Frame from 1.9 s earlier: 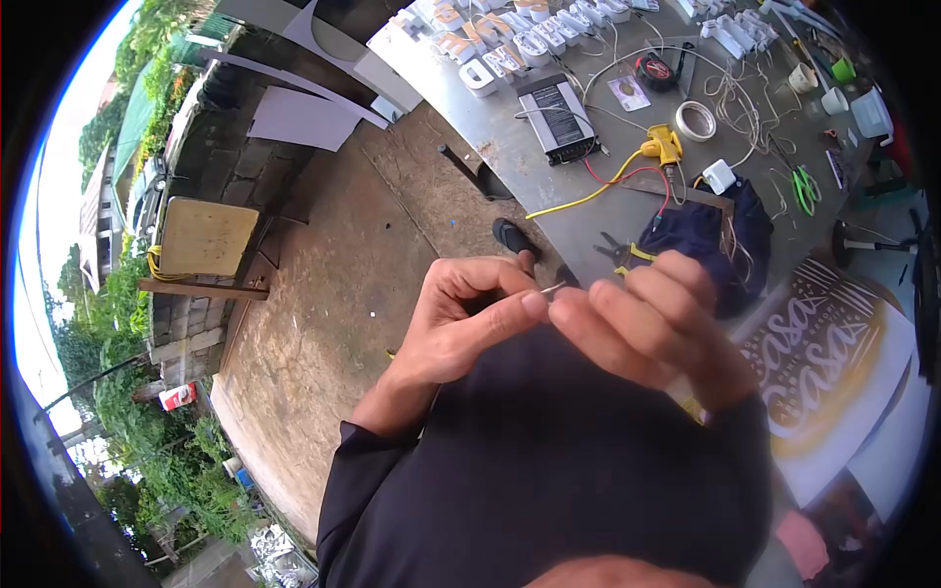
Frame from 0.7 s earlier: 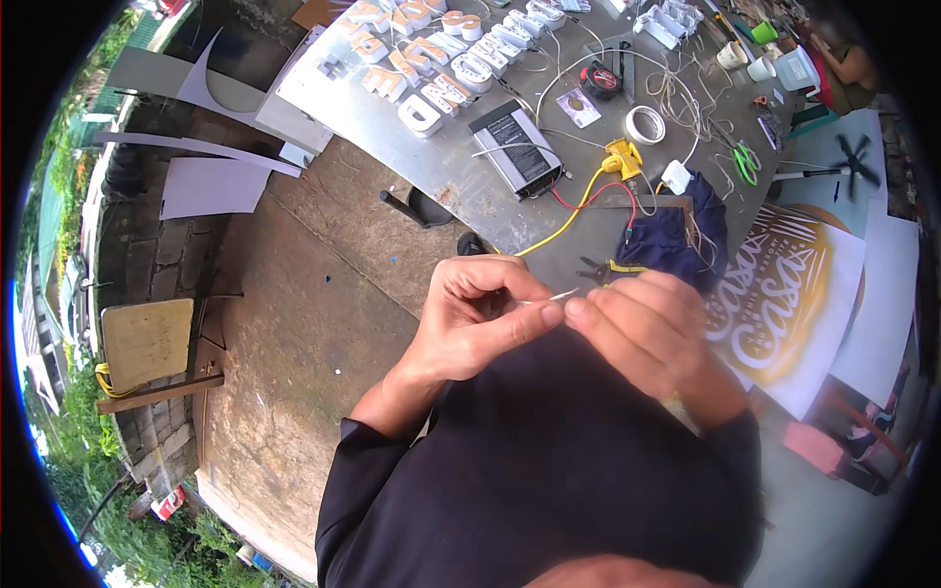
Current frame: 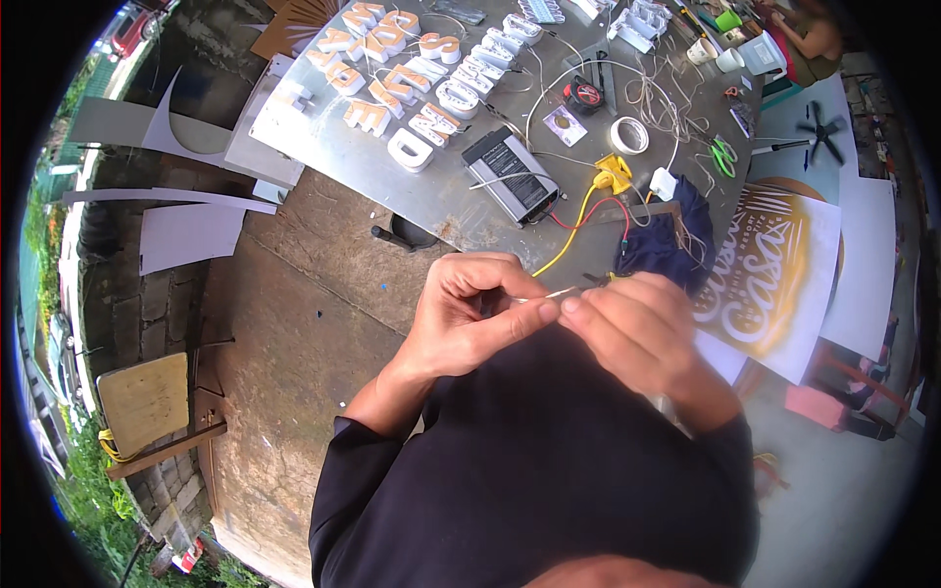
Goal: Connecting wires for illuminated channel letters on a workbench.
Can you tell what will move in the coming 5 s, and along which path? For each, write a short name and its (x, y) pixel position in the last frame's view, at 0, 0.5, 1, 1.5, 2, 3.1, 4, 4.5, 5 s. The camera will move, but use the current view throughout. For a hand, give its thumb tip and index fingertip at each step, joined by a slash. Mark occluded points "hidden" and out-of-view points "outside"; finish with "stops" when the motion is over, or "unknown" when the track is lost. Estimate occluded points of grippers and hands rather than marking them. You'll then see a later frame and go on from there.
short thin wire with stripped ends: (544, 297) (521, 292) (513, 297) (498, 335) (496, 293) (396, 237) (477, 281) (486, 271) (463, 256)
left hand: (549, 308)/(542, 309) (527, 301)/(519, 305) (517, 301)/(519, 289) (501, 342)/(498, 337) (493, 305)/(492, 293) (491, 287)/(487, 277) (480, 300)/(481, 300) (478, 279)/(473, 266) (435, 243)/(455, 246)
right hand: (578, 312)/(571, 307) (565, 310)/(559, 302) (543, 305)/(535, 308) (536, 332)/(514, 327) (515, 302)/(517, 294) (513, 295)/(519, 270) (507, 287)/(487, 272) (501, 270)/(496, 280) (466, 289)/(469, 236)

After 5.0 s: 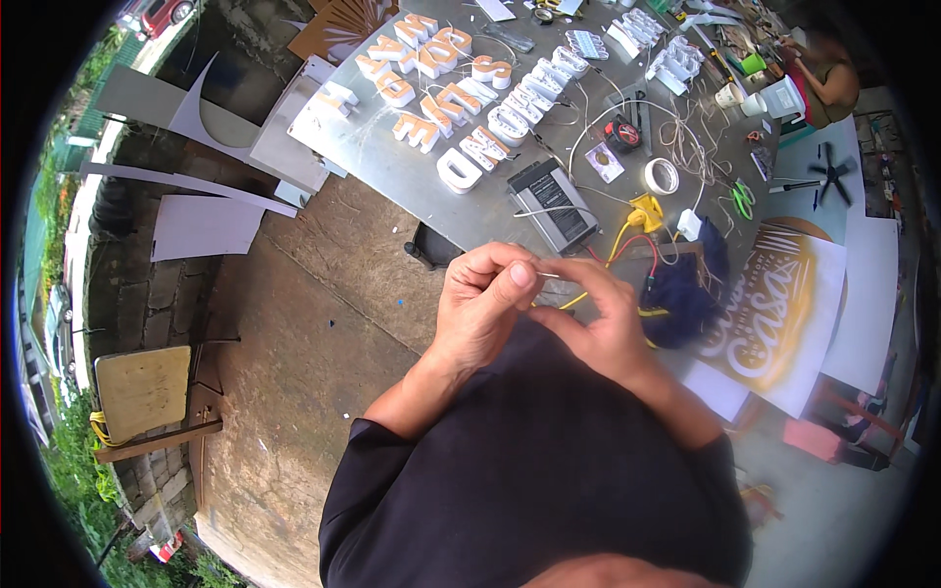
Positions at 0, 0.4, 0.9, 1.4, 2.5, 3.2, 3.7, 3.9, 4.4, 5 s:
short thin wire with stripped ends: (541, 284) (514, 253) (549, 277) (560, 276) (551, 314) (539, 290) (551, 302) (557, 310) (548, 298) (539, 286)
left hand: (527, 269)/(541, 274) (456, 221)/(473, 193) (538, 283)/(548, 262) (542, 278)/(552, 274) (556, 327)/(556, 317) (539, 295)/(535, 287) (560, 313)/(557, 301) (546, 300)/(554, 288) (553, 309)/(549, 298) (546, 294)/(542, 277)
right hand: (532, 314)/(544, 264) (551, 285)/(554, 275) (561, 286)/(566, 273) (564, 316)/(582, 263) (569, 326)/(575, 315) (595, 301)/(603, 248) (590, 305)/(583, 297) (584, 296)/(586, 301) (587, 310)/(578, 304) (588, 309)/(569, 298)

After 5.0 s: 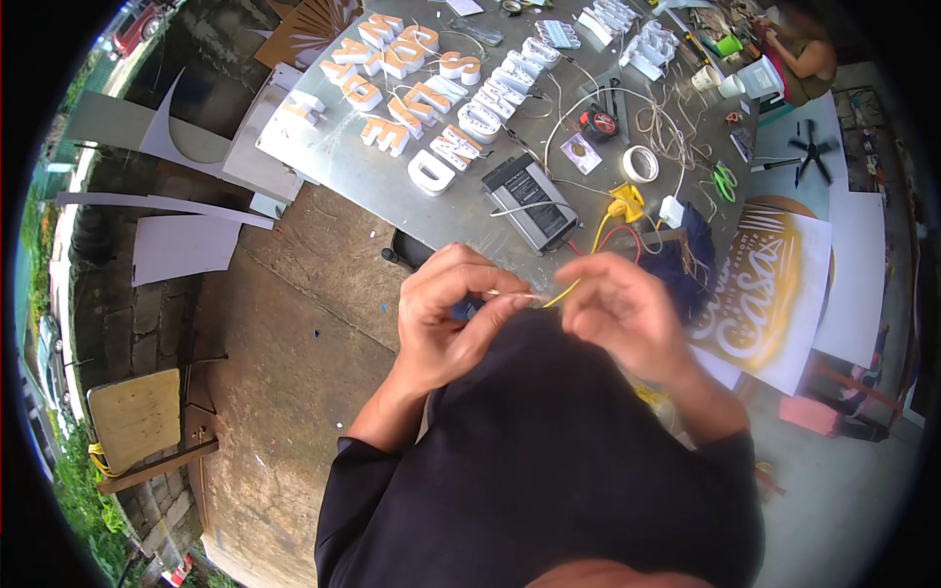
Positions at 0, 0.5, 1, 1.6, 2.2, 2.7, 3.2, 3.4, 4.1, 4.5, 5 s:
short thin wire with stripped ends: (518, 294) (527, 309) (536, 327) (523, 311) (513, 298) (517, 319) (516, 303) (516, 311) (508, 295) (517, 310) (528, 315)
left hand: (526, 301)/(520, 284) (538, 318)/(533, 308) (533, 316)/(533, 300) (533, 320)/(528, 309) (515, 304)/(508, 292) (531, 324)/(525, 310) (520, 312)/(508, 304) (530, 324)/(523, 313) (517, 305)/(506, 293) (530, 322)/(527, 319) (517, 308)/(518, 298)
right hand: (571, 316)/(550, 304) (572, 307)/(559, 306) (571, 291)/(564, 331) (574, 306)/(557, 305) (565, 307)/(564, 244) (559, 313)/(560, 306) (562, 311)/(571, 288) (560, 328)/(542, 320) (566, 307)/(578, 293) (561, 325)/(547, 324) (560, 292)/(556, 315)

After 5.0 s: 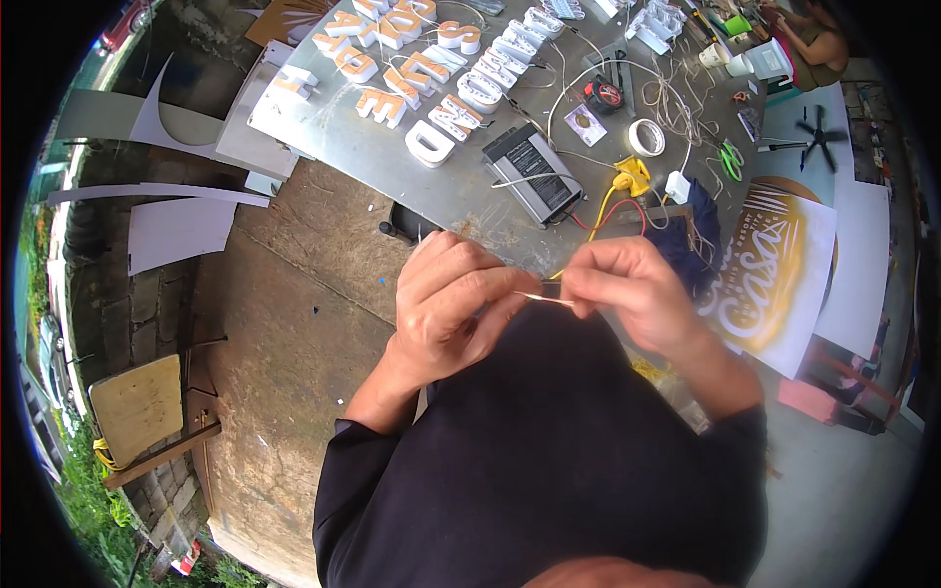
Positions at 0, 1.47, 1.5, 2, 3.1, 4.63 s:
short thin wire with stripped ends: (535, 297) (593, 304) (597, 304) (651, 328) (701, 330) (708, 345)
left hand: (523, 289)/(525, 279) (583, 310)/(581, 294) (587, 309)/(587, 294) (654, 331)/(655, 324) (687, 335)/(710, 324) (696, 352)/(704, 342)
right hand: (569, 273)/(564, 297) (610, 297)/(613, 327) (614, 301)/(615, 330) (675, 315)/(663, 315) (714, 332)/(701, 338) (712, 341)/(724, 337)

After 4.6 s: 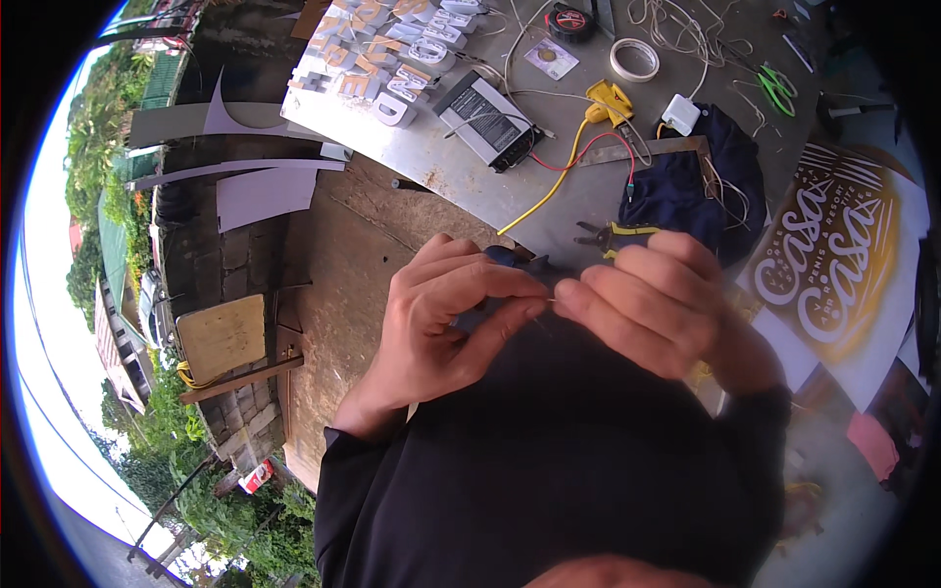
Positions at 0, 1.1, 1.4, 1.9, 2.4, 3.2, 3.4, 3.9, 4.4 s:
short thin wire with stripped ends: (545, 300) (540, 291) (541, 286) (535, 265) (541, 277) (532, 271) (531, 259) (525, 247) (518, 211)
left hand: (534, 308)/(532, 293) (531, 296)/(528, 282) (531, 293)/(527, 278) (519, 265)/(518, 250) (527, 286)/(525, 265) (524, 280)/(520, 259) (517, 265)/(518, 251) (495, 245)/(499, 235) (505, 215)/(507, 190)
right hand: (571, 298)/(571, 291) (581, 289)/(571, 291) (571, 285)/(571, 277) (588, 241)/(591, 279) (569, 276)/(565, 271) (560, 277)/(556, 262) (555, 255)/(556, 246) (564, 224)/(563, 258) (557, 239)/(549, 238)

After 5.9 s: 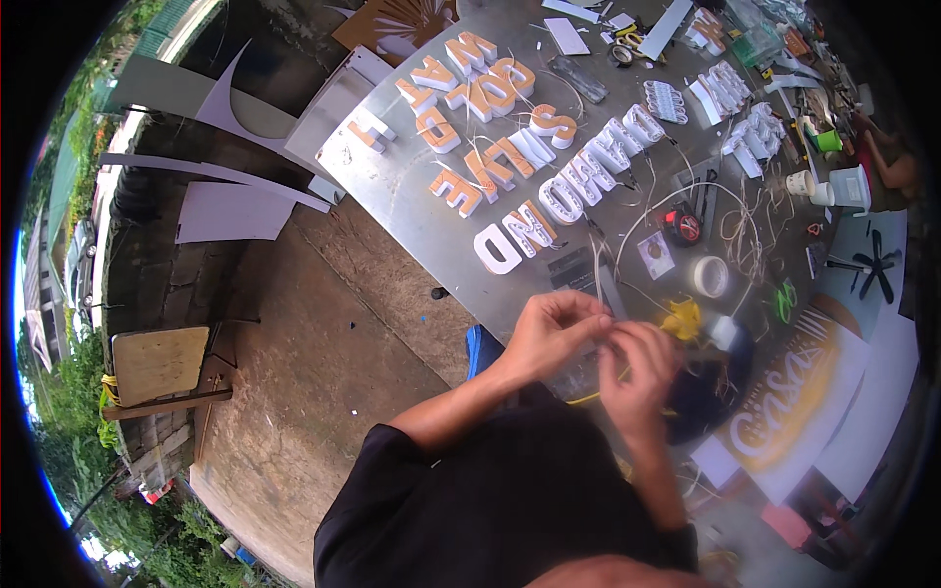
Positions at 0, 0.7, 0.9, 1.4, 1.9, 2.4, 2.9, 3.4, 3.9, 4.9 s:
short thin wire with stripped ends: (598, 279) (427, 89) (424, 76) (437, 72) (445, 77) (435, 73) hidden hidden hidden hidden
left hand: (608, 322)/(605, 316) (431, 79)/(431, 84) (421, 68)/(414, 70) (433, 67)/(429, 65) (444, 71)/(439, 72) (443, 73)/(441, 69) (433, 60)/(425, 54) (496, 284)/(494, 290) (555, 352)/(548, 349) (618, 429)/(620, 428)
right hand: (611, 347)/(618, 334) (619, 346)/(631, 333) (622, 353)/(634, 341) (611, 352)/(624, 341) (608, 353)/(620, 341) (606, 351)/(618, 338) (601, 351)/(612, 340) (551, 505)/(545, 474) (670, 563)/(672, 556) (716, 409)/(720, 409)

